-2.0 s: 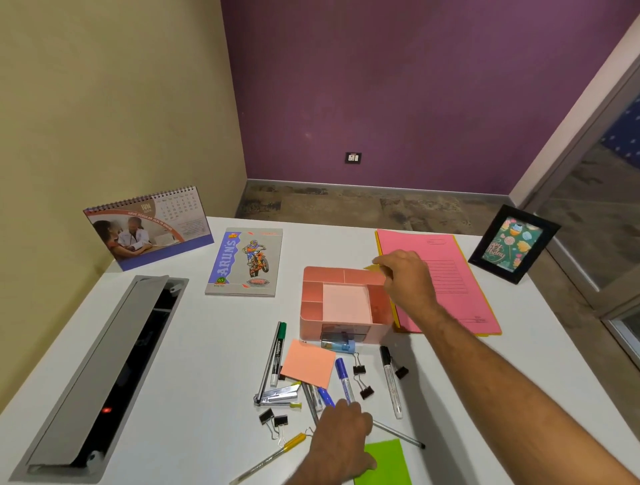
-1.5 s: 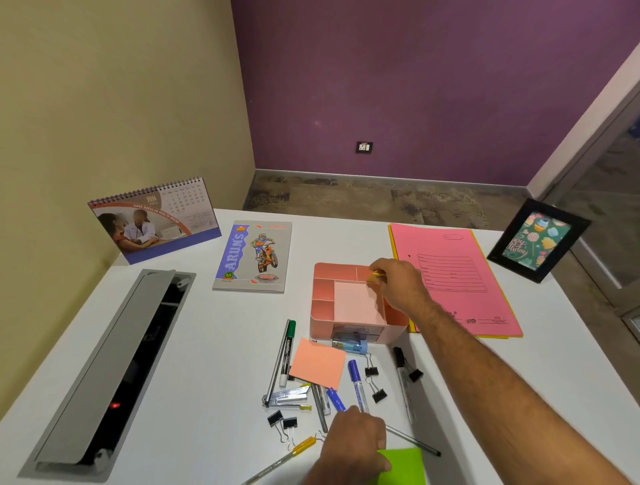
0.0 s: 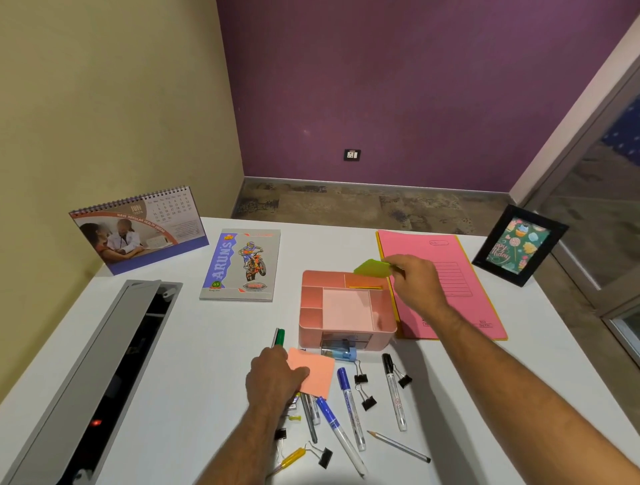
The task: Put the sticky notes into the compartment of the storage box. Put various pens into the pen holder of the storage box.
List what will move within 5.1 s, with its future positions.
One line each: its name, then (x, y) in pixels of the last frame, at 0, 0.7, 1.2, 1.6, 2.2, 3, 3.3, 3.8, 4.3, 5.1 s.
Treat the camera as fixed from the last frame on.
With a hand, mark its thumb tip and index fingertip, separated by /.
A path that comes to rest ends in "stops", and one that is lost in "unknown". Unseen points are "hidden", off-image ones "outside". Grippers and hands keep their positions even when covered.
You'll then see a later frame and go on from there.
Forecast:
green sticky note pad: (373, 268) (361, 281) (364, 281) hidden hidden hidden hidden hidden hidden hidden
orange sticky note pad: (314, 372) (321, 369) (333, 316) (360, 275) (357, 280) hidden hidden hidden hidden hidden
blue-capped marker: (314, 410) (314, 410) (314, 410) (314, 410) (309, 381) (347, 340) (369, 329) (393, 311) (383, 326) (383, 326)
white marker with blue cap: (340, 435) (340, 435) (340, 435) (340, 435) (340, 435) (340, 435) (340, 435) (349, 436) (337, 395) (394, 306)
left hand: (308, 365)/(286, 356) (305, 356)/(301, 357) (316, 320)/(308, 321) (313, 349)/(301, 355) (319, 369)/(302, 368) (346, 359)/(342, 360) (355, 368)/(341, 362) (329, 416)/(331, 400) (332, 368)/(334, 355) (342, 379)/(347, 366)
right hand: (395, 272)/(383, 261) (380, 290)/(375, 275) (347, 318)/(344, 301) (385, 275)/(372, 267) (381, 293)/(367, 276) (343, 343)/(345, 321) (369, 316)/(371, 298) (389, 309)/(388, 291) (379, 323)/(385, 303) (401, 301)/(410, 279)

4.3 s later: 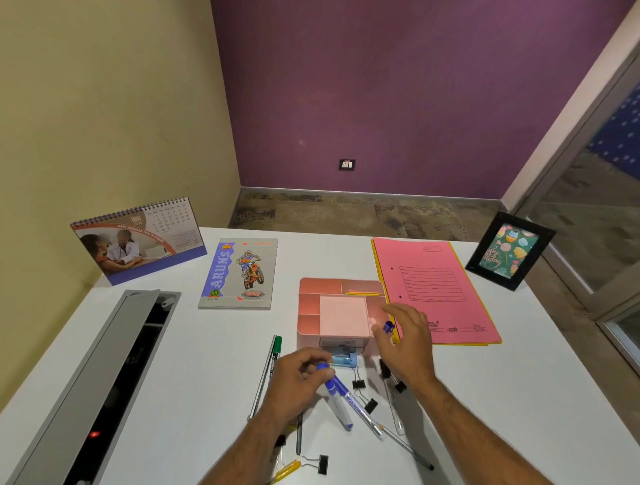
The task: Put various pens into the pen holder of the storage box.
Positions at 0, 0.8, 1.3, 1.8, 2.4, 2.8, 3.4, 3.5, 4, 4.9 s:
white marker with blue cap: (335, 398) (388, 310) (390, 323) (391, 332) stops
blue-capped marker: (359, 409) (356, 409) (360, 419) (350, 393) (374, 336) (401, 295) (380, 328) (380, 328) hidden hidden
green-capped marker: (275, 355) (275, 355) (275, 355) (275, 355) (275, 355) (277, 356) (278, 359) (277, 357) (345, 302) (392, 307)
left hand: (330, 373)/(332, 360) (340, 384)/(345, 371) (330, 401)/(336, 397) (334, 374)/(341, 364) (331, 339)/(329, 332) (273, 374)/(267, 374) (273, 378)/(267, 384) (273, 374)/(269, 382) (337, 334)/(339, 327) (383, 385)/(384, 376)
right hand: (375, 328)/(381, 308) (396, 305)/(404, 284) (391, 324)/(387, 311) (392, 335)/(391, 313) (368, 346)/(375, 306) (403, 293)/(409, 278) (387, 320)/(382, 314) (388, 319)/(385, 311) (335, 312)/(338, 303) (384, 311)/(380, 303)

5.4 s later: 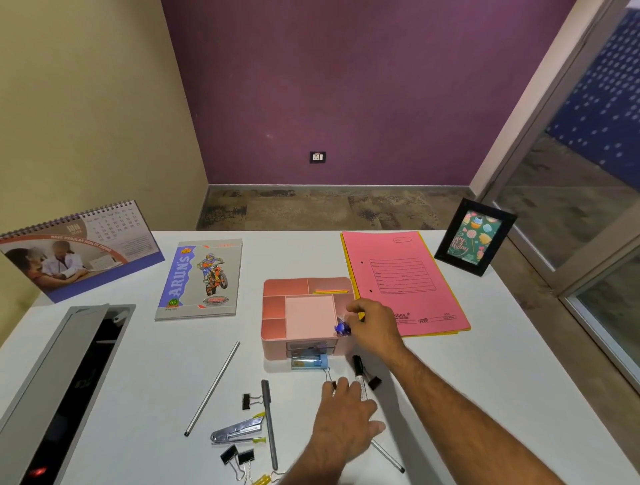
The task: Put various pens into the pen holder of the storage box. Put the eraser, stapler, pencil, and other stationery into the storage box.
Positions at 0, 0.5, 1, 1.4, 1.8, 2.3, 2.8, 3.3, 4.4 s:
black-capped marker: (361, 378) (360, 389) (358, 360) (361, 307) (362, 290) (344, 304) (341, 317) stops
left hand: (374, 416)/(362, 405) (340, 403)/(346, 397) (354, 379)/(349, 382) (336, 407)/(297, 369) (344, 435)/(300, 374) (343, 430)/(298, 386) (342, 428)/(295, 375) (321, 402)/(303, 378) (296, 371)/(301, 355)
right hand: (351, 313)/(348, 309) (383, 319)/(383, 312) (356, 351)/(361, 328) (367, 297)/(375, 277) (370, 282)/(378, 264) (343, 304)/(341, 290) (346, 312)/(337, 304) (404, 345)/(395, 339) (304, 357)/(309, 335)

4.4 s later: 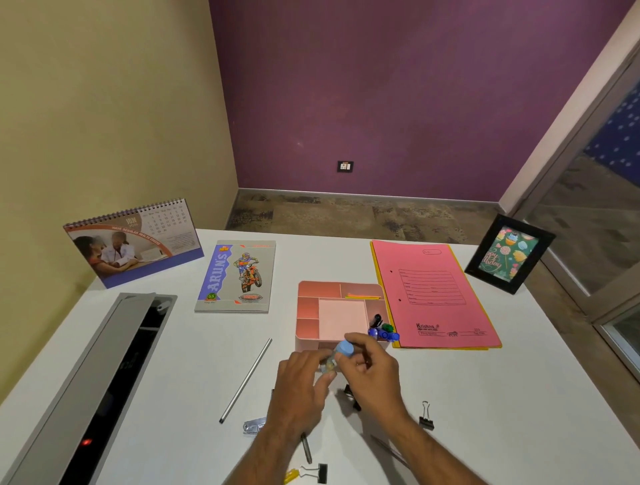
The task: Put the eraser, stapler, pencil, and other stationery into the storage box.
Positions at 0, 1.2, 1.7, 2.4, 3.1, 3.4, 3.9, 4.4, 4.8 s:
glue bottle with light blue cap: (338, 355) (307, 314) (312, 315) stops
silver and yellow stapler: (256, 426) (283, 423) (283, 419) (297, 358) (315, 319) (315, 322) (316, 322) (314, 329) (314, 329)
dark grey pen: (306, 448) (306, 448) (306, 448) (306, 448) (306, 448) (306, 448) (306, 448) (294, 416) (288, 379)
left hand: (331, 370)/(335, 354) (291, 408)/(289, 394) (286, 449)/(275, 431) (301, 379)/(287, 354) (220, 390)/(219, 377) (221, 394)/(219, 374) (222, 396)/(219, 374) (222, 395)/(219, 371) (228, 368)/(230, 362)
right hand: (339, 357)/(345, 336) (314, 314)/(314, 306) (323, 343)/(319, 332) (296, 358)/(293, 341) (308, 321)/(309, 311) (305, 321)/(311, 311) (311, 325)/(307, 320) (291, 418)/(304, 418) (297, 396)/(304, 403)

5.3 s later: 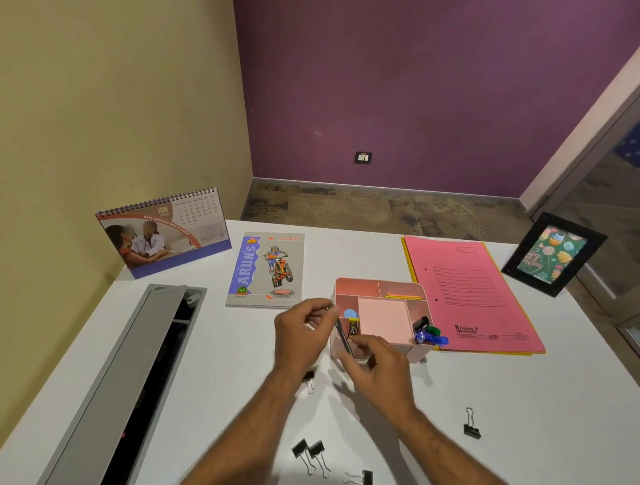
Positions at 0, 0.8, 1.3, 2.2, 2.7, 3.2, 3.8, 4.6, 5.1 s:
dark grey pen: (340, 330) (345, 278) (342, 290) hidden hidden hidden (341, 291) stops
short silver pencil: (436, 457) (439, 452) (431, 448) (384, 307) (358, 282) (350, 289) hidden hidden hidden
long silver pencil: hidden hidden hidden hidden hidden hidden (315, 380) (354, 304) (361, 273)
left hand: (335, 306)/(332, 302) (348, 272)/(342, 268) (349, 285)/(342, 273) (374, 283)/(369, 281) (357, 275)/(356, 279) (346, 288)/(348, 288) (333, 276)/(329, 281) (348, 257)/(350, 255) (364, 244)/(360, 240)
right hand: (347, 356)/(351, 349) (439, 470)/(454, 448) (443, 463)/(448, 464) (376, 330)/(377, 320) (308, 414)/(302, 403) (316, 450)/(314, 435) (347, 412)/(336, 405) (347, 404)/(343, 374) (348, 421)/(343, 397)

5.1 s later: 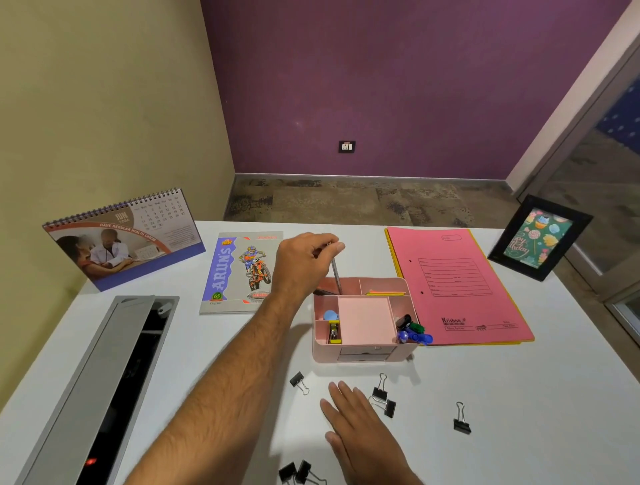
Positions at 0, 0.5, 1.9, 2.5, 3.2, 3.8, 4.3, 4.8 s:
long silver pencil: (336, 274) (340, 285) (314, 282) stops
yellow-capped pen: hidden hidden outside (318, 465) (356, 288) (350, 288) (323, 292) (323, 292)
left hand: (338, 242)/(334, 238) (341, 273)/(339, 267) outside (330, 453)/(322, 447) (284, 388)/(277, 373) (279, 402)/(270, 383) stops
right hand: (331, 430)/(327, 403) (332, 432)/(328, 401) (335, 440)/(335, 422) (341, 405)/(333, 399) (371, 273)/(377, 264) (350, 285)/(352, 278) (373, 332)/(373, 334) (365, 346)/(354, 355)

